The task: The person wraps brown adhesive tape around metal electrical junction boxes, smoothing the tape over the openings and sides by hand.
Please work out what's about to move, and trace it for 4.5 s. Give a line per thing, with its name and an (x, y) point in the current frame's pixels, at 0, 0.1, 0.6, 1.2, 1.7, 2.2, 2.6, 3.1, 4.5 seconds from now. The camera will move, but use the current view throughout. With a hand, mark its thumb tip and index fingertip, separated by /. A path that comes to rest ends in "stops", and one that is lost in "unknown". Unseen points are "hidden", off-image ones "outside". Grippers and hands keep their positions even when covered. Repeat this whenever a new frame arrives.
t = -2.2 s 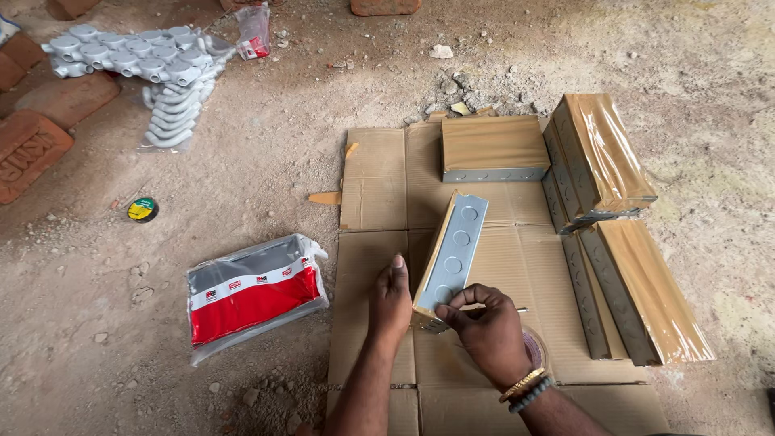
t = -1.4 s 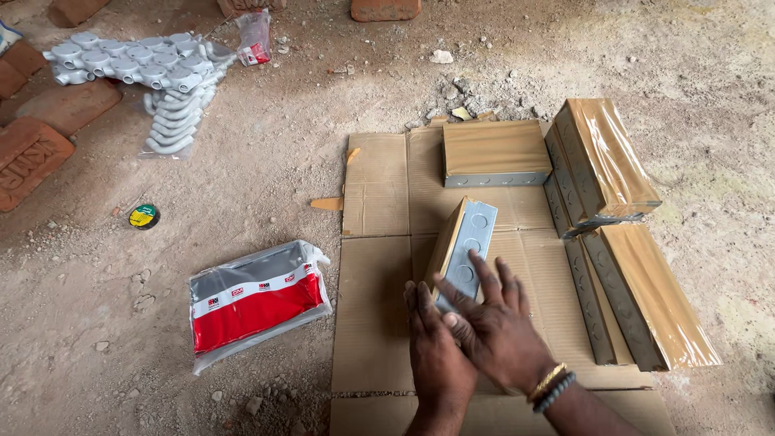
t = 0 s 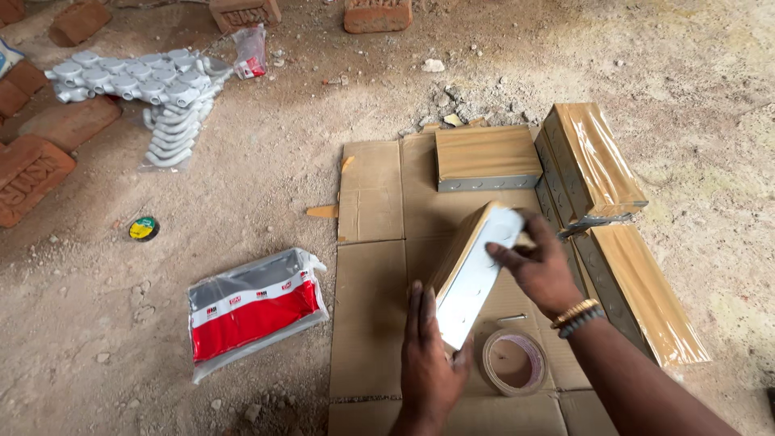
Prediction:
tape-covered metal junction box: (476, 274) (478, 265) (437, 285) (413, 280) (417, 277) (434, 275) (434, 278) (434, 279) (419, 290)
left hand: (468, 333)/(421, 287) (460, 329)/(412, 281) (406, 306)/(365, 269) (402, 309)/(374, 262) (402, 308)/(369, 262) (400, 302)/(387, 244) (420, 305)/(383, 247) (420, 309)/(369, 250) (396, 292)/(365, 279)
right hand: (487, 252)/(503, 222) (499, 254)/(521, 221) (426, 348)/(404, 318) (396, 316)/(399, 248) (415, 305)/(370, 268) (415, 322)/(391, 261) (450, 330)/(421, 254) (457, 333)/(449, 248) (465, 313)/(463, 292)

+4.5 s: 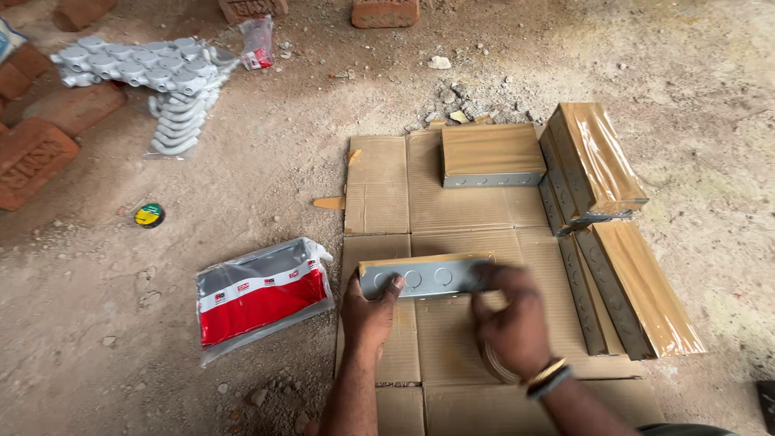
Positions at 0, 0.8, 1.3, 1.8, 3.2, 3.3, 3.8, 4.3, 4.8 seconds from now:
tape-covered metal junction box: (426, 276) (413, 274) (402, 275) (411, 268) (420, 275) (420, 277) (428, 296) (467, 247) (498, 244)
left hand: (403, 278)/(372, 266) (398, 274)/(361, 264) (400, 274)/(363, 261) (395, 277)/(357, 260) (378, 256)/(369, 268) (386, 261)/(368, 267) (375, 266)/(375, 279) (429, 278)/(406, 241) (446, 260)/(426, 236)
right hand: (472, 299)/(470, 278) (443, 303)/(453, 239) (431, 299)/(417, 245) (396, 295)/(378, 250) (409, 302)/(392, 247) (409, 303)/(392, 248) (500, 263)/(519, 237) (539, 249)/(524, 223) (465, 276)/(481, 227)

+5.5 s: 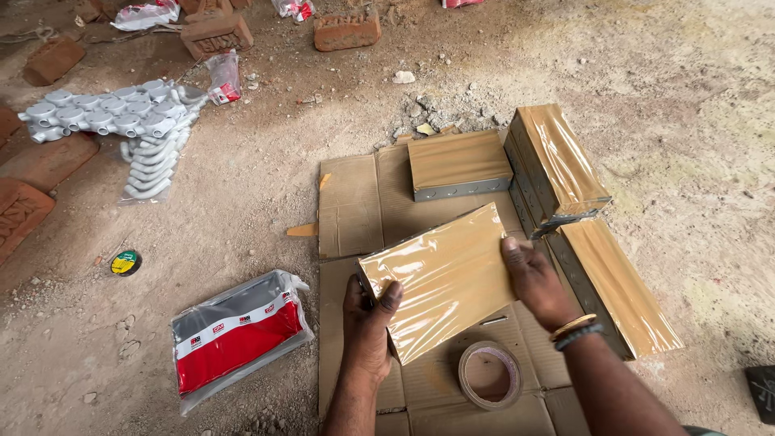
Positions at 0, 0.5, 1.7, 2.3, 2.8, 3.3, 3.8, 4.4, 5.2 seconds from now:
tape-covered metal junction box: (438, 281) (430, 222) (451, 158) (466, 153) stops
red and white plastic wrapper: (240, 339) (240, 339) (240, 339) (243, 333) (331, 313) (391, 305) (399, 311) (399, 312) (406, 311)
small metal nail: (493, 320) (493, 320) hidden hidden (497, 331) (495, 292) (388, 279) hidden hidden
left hand: (397, 287)/(386, 269) (388, 242)/(398, 248) (408, 163)/(408, 175) (253, 382)/(238, 309) (379, 318)/(383, 313) (406, 319)/(373, 284) (393, 305)/(374, 288) (372, 294)/(369, 294) (373, 299)/(370, 303)
right hand: (505, 243)/(494, 244) (519, 300)/(535, 264) (474, 340)/(469, 323) (481, 334)/(478, 321) (500, 331)/(500, 327) (494, 297)/(491, 287) (396, 280)/(390, 274) (360, 288)/(365, 280) (409, 283)/(408, 279)

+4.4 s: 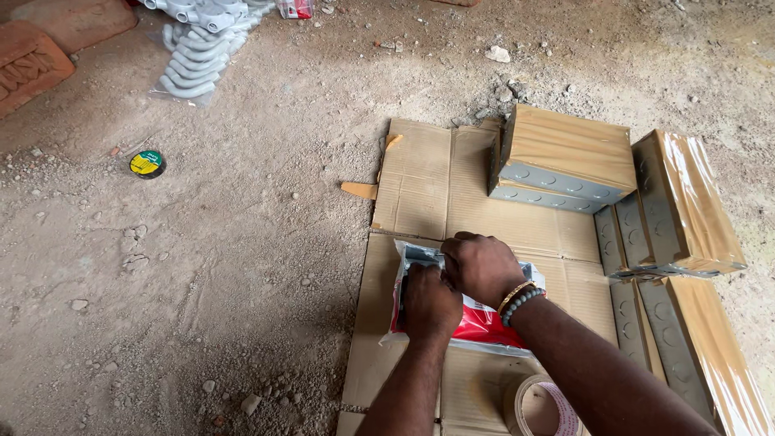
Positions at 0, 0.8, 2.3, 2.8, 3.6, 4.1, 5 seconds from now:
red and white plastic wrapper: (466, 303) (471, 303) (470, 330) (461, 336) (462, 330) (470, 321) (459, 321)
left hand: (449, 276)/(441, 274) (447, 281)/(439, 285) (469, 280)/(465, 252) (444, 277)/(454, 276) (439, 271)/(441, 264) (463, 269)/(432, 265) (440, 263)/(439, 253)
right hand: (446, 266)/(452, 259) (498, 276)/(493, 271) (482, 249)/(487, 247) (479, 273)/(469, 262) (537, 298)/(520, 285) (490, 255)/(489, 253) (489, 291)/(489, 286)

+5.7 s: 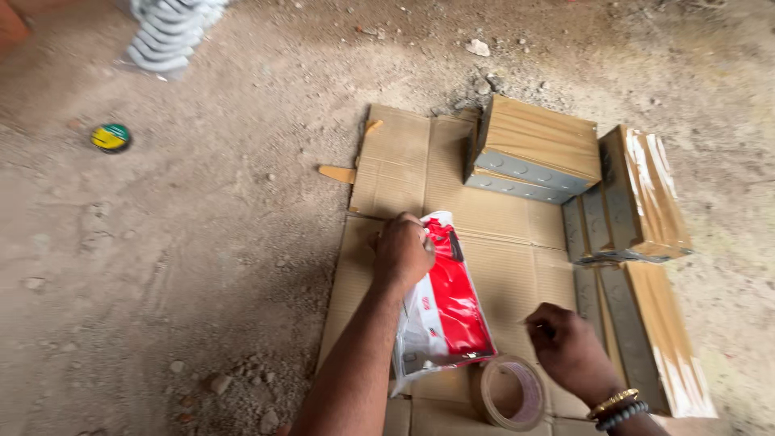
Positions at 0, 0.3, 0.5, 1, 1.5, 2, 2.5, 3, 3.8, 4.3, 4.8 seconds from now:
open bare metal junction box: (438, 309) (460, 306) (455, 296) (450, 301) (477, 331) (493, 289) (488, 292) (484, 322) (539, 294) (532, 275) (513, 298)
red and white plastic wrapper: (438, 303) (453, 292) (443, 282) (437, 281) (455, 283) (408, 260) (396, 251) (396, 251) (396, 251) (366, 252) (251, 249)
small metal nail: (530, 322) (535, 329) (537, 333) (544, 345) stops
left hand: (429, 246)/(423, 245) (471, 273)/(460, 236) (479, 318)/(483, 262) (468, 288)/(474, 275) (461, 289)/(466, 289) (335, 219)/(339, 222) (459, 250)/(436, 236) (438, 279)/(447, 256) (522, 343)/(505, 328) (383, 322)/(375, 320) (426, 304)/(409, 283)
right hand: (530, 329)/(527, 326) (510, 320)/(511, 293) (493, 339)/(491, 319) (488, 336)/(493, 330) (502, 319)/(504, 319) (520, 297)/(522, 313) (517, 288)/(518, 309) (562, 269)/(537, 266) (594, 299)/(578, 304) (581, 304)/(574, 311) (569, 309)/(557, 326)

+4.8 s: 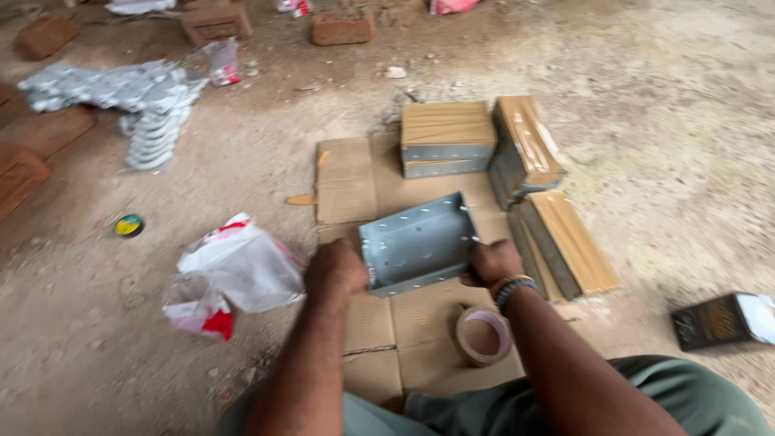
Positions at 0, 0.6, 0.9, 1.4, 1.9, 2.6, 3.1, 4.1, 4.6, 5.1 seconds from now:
open bare metal junction box: (419, 245) (415, 229) (417, 237) (413, 242) (412, 242) (400, 215) stops
roll of brown tape: (483, 334) (483, 334) (483, 334) (479, 341) (471, 319) (452, 262) (376, 216) (426, 236) (429, 248) (490, 239)
left hand: (361, 268)/(349, 260) (384, 269)/(374, 267) (375, 269)/(371, 256) (374, 269)/(359, 265) (370, 268)/(355, 255) (444, 286)/(438, 219) (385, 220)/(374, 216) (418, 229)/(399, 212) (411, 234)/(410, 235) (354, 230)/(354, 230)
right hand: (477, 246)/(473, 261) (484, 268)/(486, 264) (482, 303)/(484, 303) (479, 307)/(491, 307) (470, 304)/(465, 296) (474, 254)/(466, 265) (464, 258)/(467, 266) (439, 253)/(437, 247) (436, 265)/(432, 250) (496, 257)/(494, 237)

